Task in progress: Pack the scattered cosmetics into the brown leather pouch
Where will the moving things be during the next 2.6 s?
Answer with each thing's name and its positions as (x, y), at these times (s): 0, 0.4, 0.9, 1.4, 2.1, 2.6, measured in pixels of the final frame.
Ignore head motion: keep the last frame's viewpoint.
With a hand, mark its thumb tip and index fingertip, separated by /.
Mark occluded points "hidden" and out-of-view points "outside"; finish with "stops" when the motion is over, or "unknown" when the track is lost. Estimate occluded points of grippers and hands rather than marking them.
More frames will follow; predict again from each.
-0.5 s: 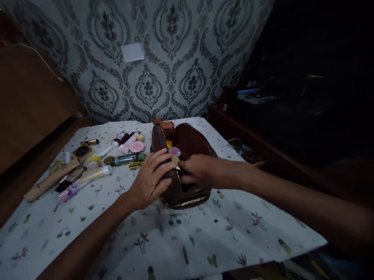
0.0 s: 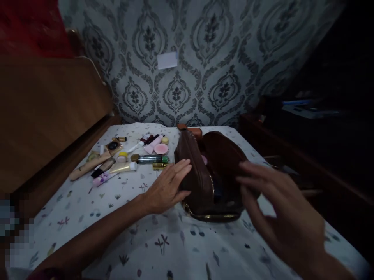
round pink-lidded powder jar: (161, 149) (161, 149) (161, 149) (163, 149) (160, 173) (161, 186)
left hand: (188, 191)/(192, 166) (164, 168)/(163, 153) (146, 162)/(153, 158) (167, 152)/(161, 144) (164, 184)/(159, 163) (165, 203)/(163, 170)
right hand: (242, 187)/(232, 181) (156, 208)/(146, 210) (158, 189)/(152, 188) (157, 190)/(152, 189) (170, 171)/(160, 169) (168, 173)/(156, 174)

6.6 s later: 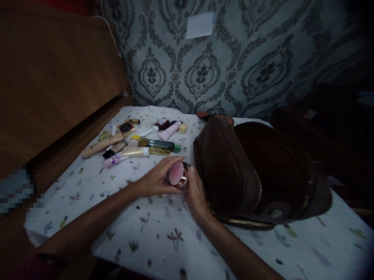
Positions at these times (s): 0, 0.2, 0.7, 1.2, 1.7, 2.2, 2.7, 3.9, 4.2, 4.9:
round pink-lidded powder jar: (179, 174) (177, 173) (178, 185) (171, 178) (167, 178) (172, 177) (179, 181) (169, 176) (173, 178) (179, 184)
left hand: (183, 195)/(185, 158) (184, 192)/(184, 157) (191, 201)/(190, 168) (184, 194)/(181, 163) (173, 171)/(175, 158) (179, 198)/(181, 161) (188, 202)/(185, 165) (174, 174)/(173, 154) (178, 177)/(177, 160) (185, 198)/(183, 163)
right hand: (190, 166)/(179, 164) (187, 167)/(179, 163) (188, 167)/(169, 173) (178, 174)/(177, 175) (172, 176)/(166, 174) (176, 172)/(172, 172) (183, 169)/(176, 171) (179, 177)/(172, 174) (181, 178)/(170, 176) (185, 177)/(171, 180)

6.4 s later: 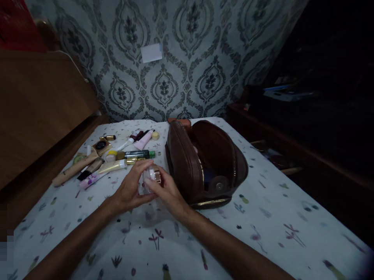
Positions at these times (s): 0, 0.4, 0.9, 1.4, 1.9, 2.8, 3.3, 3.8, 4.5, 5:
round pink-lidded powder jar: (152, 178) (164, 170) (252, 133) (258, 191) (212, 188) (213, 192) (221, 170) (208, 136) hidden hidden
right hand: (144, 178)/(143, 166) (149, 192)/(157, 143) (263, 120)/(244, 127) (264, 181)/(228, 168) (200, 203)/(206, 161) (196, 209)/(210, 160) (229, 171)/(221, 157) (213, 132)/(211, 122) (187, 141)/(190, 136) (186, 146)/(192, 131)

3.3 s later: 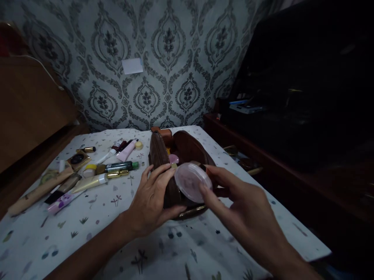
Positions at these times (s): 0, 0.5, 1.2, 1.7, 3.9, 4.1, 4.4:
round pink-lidded powder jar: (193, 182) (185, 147) hidden hidden hidden hidden hidden
left hand: (184, 202)/(177, 169) (177, 196)/(182, 180) (175, 196)/(182, 182) stops
right hand: (200, 183)/(194, 169) (188, 144)/(187, 134) (169, 151)/(172, 145) (168, 156)/(173, 141) (171, 148)/(178, 149) (175, 150)/(178, 147) (175, 152)/(178, 148)

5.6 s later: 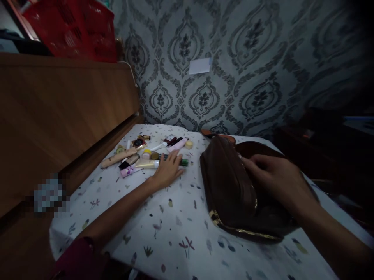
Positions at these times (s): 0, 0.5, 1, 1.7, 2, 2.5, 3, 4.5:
square gold glitter compact: (138, 143) (138, 143) (141, 142) (149, 147) (151, 152) (150, 154) (159, 176) (179, 189)
left hand: (184, 169)/(183, 156) (169, 165)/(166, 160) (146, 146)/(139, 140) (150, 151)/(149, 149) (154, 160)/(149, 157) (153, 162)/(151, 145) (160, 175)/(160, 165) (186, 206)/(182, 172)
right hand: (243, 160)/(246, 173) (171, 192)/(168, 198) (164, 185)/(160, 183) (164, 185)/(160, 178) (165, 183)/(161, 176) (166, 184)/(161, 179) (168, 175)/(166, 170) (185, 175)/(167, 180)

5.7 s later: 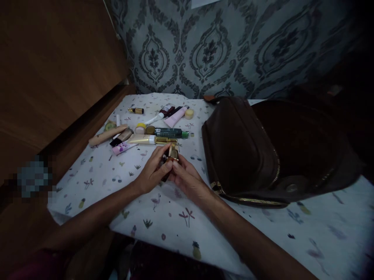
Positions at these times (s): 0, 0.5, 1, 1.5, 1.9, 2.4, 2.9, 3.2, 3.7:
square gold glitter compact: (171, 159) (169, 157) (168, 156) (170, 157) (167, 160) (170, 157) (170, 154) (170, 154) (167, 152)
left hand: (171, 162)/(174, 142) (174, 172)/(173, 144) (175, 173)/(171, 140) (174, 176)/(169, 140) (170, 170)/(173, 145) (158, 147)/(165, 141) (163, 153)/(165, 138) (162, 151)/(164, 142) (155, 144)/(161, 143)
right hand: (174, 159)/(165, 151) (171, 161)/(168, 151) (174, 158)/(169, 152) (165, 167)/(167, 147) (168, 165)/(172, 144) (167, 170)/(175, 144) (167, 167)/(180, 146) (167, 167)/(180, 149) (172, 157)/(176, 156)

